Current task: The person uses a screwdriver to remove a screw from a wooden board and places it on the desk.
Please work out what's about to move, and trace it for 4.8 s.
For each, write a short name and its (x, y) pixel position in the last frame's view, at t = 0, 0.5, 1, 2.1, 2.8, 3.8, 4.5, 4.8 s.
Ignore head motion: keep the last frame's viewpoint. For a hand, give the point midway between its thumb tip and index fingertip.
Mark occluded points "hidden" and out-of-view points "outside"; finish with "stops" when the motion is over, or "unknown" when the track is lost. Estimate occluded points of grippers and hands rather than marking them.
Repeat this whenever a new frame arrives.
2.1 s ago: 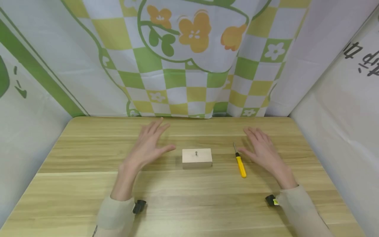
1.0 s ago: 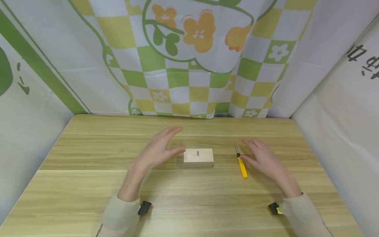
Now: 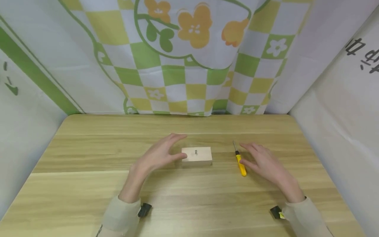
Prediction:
yellow-handled screwdriver: (240, 161) (240, 161) (240, 161) (240, 161) (239, 160) (234, 153) (228, 147) (230, 146)
left hand: (182, 144) (181, 148) (182, 152) stops
right hand: (234, 152) (232, 156) (232, 161) (232, 167) (232, 169) (228, 161) (223, 154) (228, 148)

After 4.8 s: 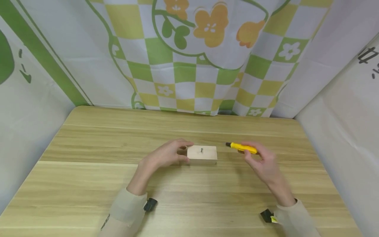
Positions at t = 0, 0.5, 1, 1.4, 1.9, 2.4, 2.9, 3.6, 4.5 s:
yellow-handled screwdriver: (237, 146) (236, 142) (231, 141) (227, 142) (215, 140) (210, 137) (206, 137) stops
right hand: (236, 148) (236, 145) (233, 142) (226, 140) (212, 135) (204, 132) (199, 131) stops

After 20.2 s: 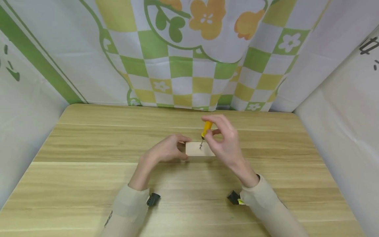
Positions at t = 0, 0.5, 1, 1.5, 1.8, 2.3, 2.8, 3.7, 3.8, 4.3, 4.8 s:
yellow-handled screwdriver: (205, 132) (207, 132) (205, 132) (205, 133) (204, 133) (206, 133) (209, 133) (222, 132) (224, 132) (234, 130) (241, 132)
left hand: (185, 148) (186, 148) (185, 148) (185, 149) (185, 148) (185, 148) (186, 149) (186, 149) (186, 149) (192, 143) (198, 144)
right hand: (200, 125) (203, 123) (201, 124) (201, 125) (199, 126) (202, 126) (206, 126) (219, 124) (221, 124) (232, 124) (239, 128)

